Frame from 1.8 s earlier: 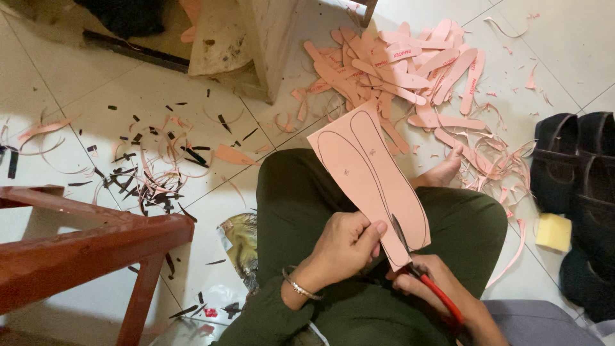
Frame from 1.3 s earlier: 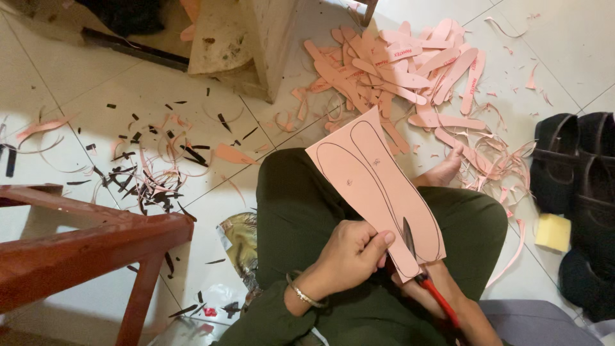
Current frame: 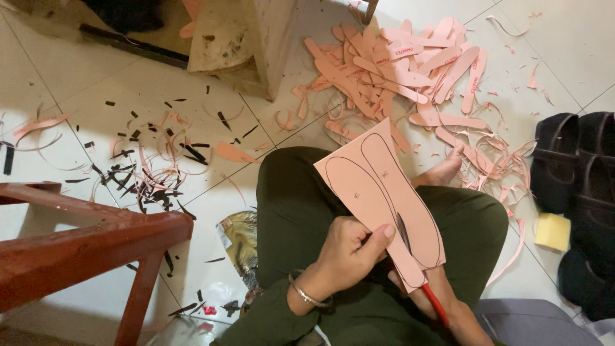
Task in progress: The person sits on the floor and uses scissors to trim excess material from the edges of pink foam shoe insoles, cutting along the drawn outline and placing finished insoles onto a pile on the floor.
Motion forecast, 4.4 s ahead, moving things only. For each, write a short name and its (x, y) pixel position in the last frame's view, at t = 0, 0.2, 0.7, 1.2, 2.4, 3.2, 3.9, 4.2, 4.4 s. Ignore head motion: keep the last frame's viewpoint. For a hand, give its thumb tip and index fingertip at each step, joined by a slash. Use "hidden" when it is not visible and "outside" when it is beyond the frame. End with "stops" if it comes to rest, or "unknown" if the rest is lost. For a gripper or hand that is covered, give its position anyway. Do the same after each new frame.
red-handled scissors: (424, 284) (423, 284) (432, 301) (427, 285) (423, 264) (416, 259) (408, 262) stops
pink foam insole with drawn outline: (372, 204) (369, 201) (379, 217) (365, 197) (369, 193) (388, 206) (382, 209) stops
left hand: (391, 228)/(383, 249) (385, 216)/(385, 232) (393, 230)/(392, 246) (376, 211)/(380, 226) (376, 199)/(378, 211) (397, 225)/(396, 241) (390, 212)/(390, 221) (391, 215)/(394, 225) (394, 217)/(392, 229)
right hand: (392, 266)/(396, 268) (389, 273)/(395, 270) (388, 273)/(386, 266) (391, 277)/(388, 254) (437, 277)/(410, 286) (418, 268)/(395, 264) (410, 274)/(390, 274) (410, 276)/(400, 283) (409, 276)/(402, 285)

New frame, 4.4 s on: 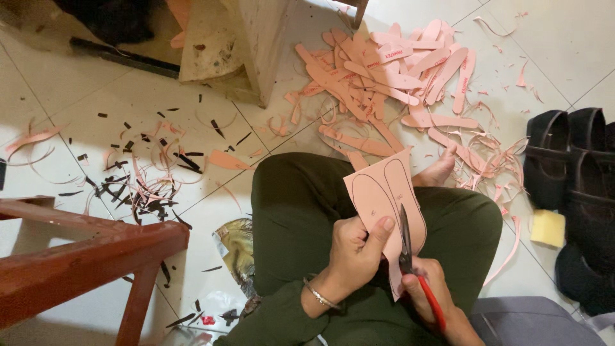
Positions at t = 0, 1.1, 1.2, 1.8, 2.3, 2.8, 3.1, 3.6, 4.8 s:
red-handled scissors: (408, 266) (416, 264) (416, 265) (410, 265) (412, 266) (412, 266) (415, 264) (411, 262) (423, 261)
pink foam insole with drawn outline: (380, 214) (395, 237) (395, 239) (388, 242) (393, 250) (392, 261) (396, 265) (393, 264) (403, 275)
left hand: (390, 219)/(388, 231) (400, 236)/(396, 248) (400, 237)/(397, 251) (392, 221)/(391, 230) (398, 229)/(397, 236) (399, 235)/(395, 243) (404, 239)/(403, 245) (395, 224)/(394, 226) (408, 235)/(409, 230)
right hand: (408, 278)/(401, 286) (410, 275)/(400, 277) (409, 275)/(402, 274) (405, 274)/(400, 278) (408, 273)/(401, 276) (411, 281)/(399, 275) (413, 278)/(401, 273) (407, 274)/(400, 275) (424, 279)/(410, 265)

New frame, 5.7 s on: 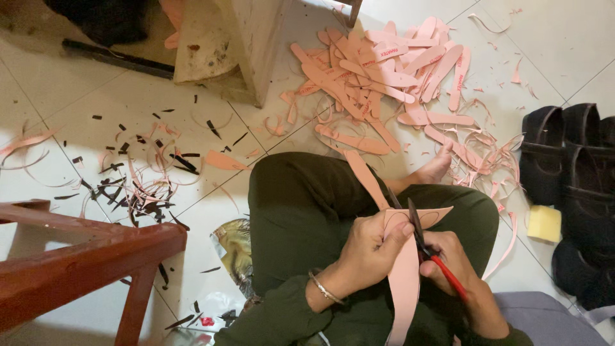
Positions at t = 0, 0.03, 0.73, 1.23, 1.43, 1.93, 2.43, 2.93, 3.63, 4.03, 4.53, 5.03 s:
red-handled scissors: (426, 252) (425, 252) (429, 248) (432, 245) (433, 242) (434, 240) (434, 239) (462, 204) (469, 195) (493, 206) (489, 211) (431, 226)
pink foam insole with drawn outline: (404, 274) (403, 274) (405, 276) (404, 278) (405, 278) (403, 278) (401, 277) (421, 266) (428, 248) (428, 227) (387, 221) (331, 220)
left hand: (409, 226)/(410, 221) (410, 226)/(410, 221) (413, 228)/(411, 229) (413, 234)/(414, 232) (412, 235)/(414, 227) (412, 236)/(414, 230) (412, 239)/(400, 245) (423, 282)/(422, 263) (414, 280)/(412, 261) (403, 240)/(410, 232) (341, 202)/(379, 190) (385, 226)/(386, 207)
right hand: (427, 269)/(416, 256) (427, 269)/(416, 257) (435, 269)/(423, 251) (440, 267)/(438, 257) (438, 264)/(440, 253) (434, 258)/(432, 247) (429, 257)/(441, 250) (449, 219)/(448, 222) (449, 206)/(448, 207) (466, 216)/(471, 213) (454, 211)/(447, 218) (426, 236)/(407, 233)

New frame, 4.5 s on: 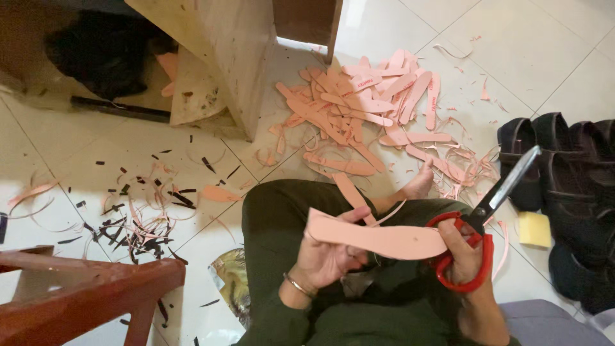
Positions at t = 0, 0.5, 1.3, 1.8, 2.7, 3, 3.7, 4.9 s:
red-handled scissors: (476, 220) (424, 240) (406, 265) (406, 268) (414, 277) (408, 275) (410, 277) (403, 282)
pink foam insole with drawn outline: (380, 238) (326, 243) (326, 265) (324, 268) (314, 269) (309, 250) (316, 233) (327, 225)
left hand: (331, 223)/(368, 209) (378, 244)/(378, 226) (381, 252)/(377, 230) (381, 254)/(375, 232) (379, 258)/(374, 237) (372, 244)/(370, 238) (379, 251)/(375, 249) (377, 255)/(376, 252)
right hand: (443, 223)/(438, 231) (420, 251)/(402, 250) (397, 286)/(391, 279) (400, 294)/(393, 286) (404, 291)/(400, 292) (399, 288)/(398, 294) (401, 292)/(402, 298) (393, 301)/(399, 306)

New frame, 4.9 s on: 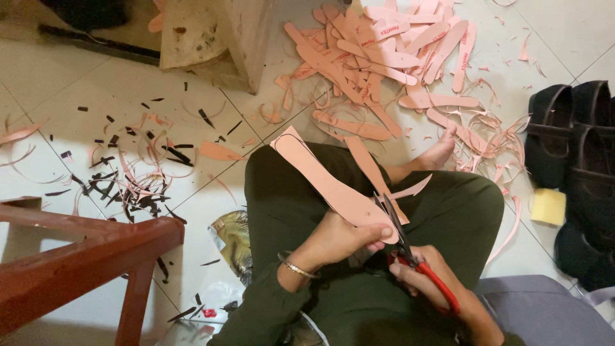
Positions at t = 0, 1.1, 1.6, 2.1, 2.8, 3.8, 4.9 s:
red-handled scissors: (406, 252) (451, 188) (440, 184) (412, 223) (418, 232) (420, 241) (421, 245)
pink foam insole with drawn outline: (334, 192) (390, 238) (379, 227) (405, 249) (416, 260) (419, 272) (417, 277)
left hand: (384, 226)/(383, 223) (358, 289)/(356, 278) (383, 211)/(388, 213) (403, 232)/(404, 226) (409, 230)/(412, 250) (403, 222)/(406, 239) (409, 222)/(410, 240)
right hand: (393, 269)/(399, 274) (424, 200)/(415, 193) (415, 202)/(402, 188) (397, 235)/(394, 225) (403, 242)/(397, 250) (399, 249)/(405, 266) (398, 243)/(397, 251)

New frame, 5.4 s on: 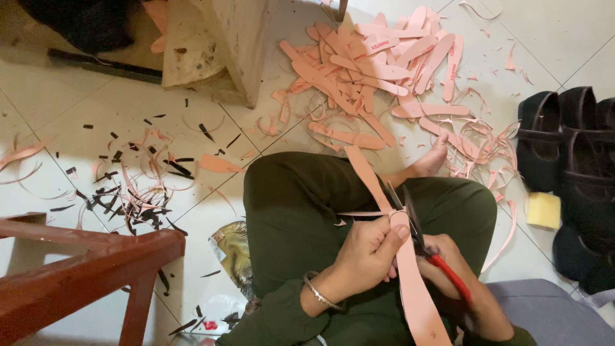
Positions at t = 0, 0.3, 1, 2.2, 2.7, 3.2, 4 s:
red-handled scissors: (423, 248) (437, 243) (437, 204) (409, 232) (407, 237) (408, 240) (419, 247)
pink foam insole with drawn outline: (413, 284) (410, 287) (415, 291) (324, 226) (323, 239) (322, 245) (315, 225)
left hand: (405, 228)/(405, 244) (408, 235)/(397, 249) (417, 248)/(408, 260) (381, 209)/(386, 197) (381, 214)/(385, 203) (381, 217)/(384, 207) (380, 216)/(369, 207)
right hand: (403, 259)/(401, 265) (432, 261)/(429, 260) (431, 221)/(429, 231) (402, 256)/(390, 238) (401, 263)/(390, 249) (399, 251)/(391, 253) (410, 258)/(414, 271)

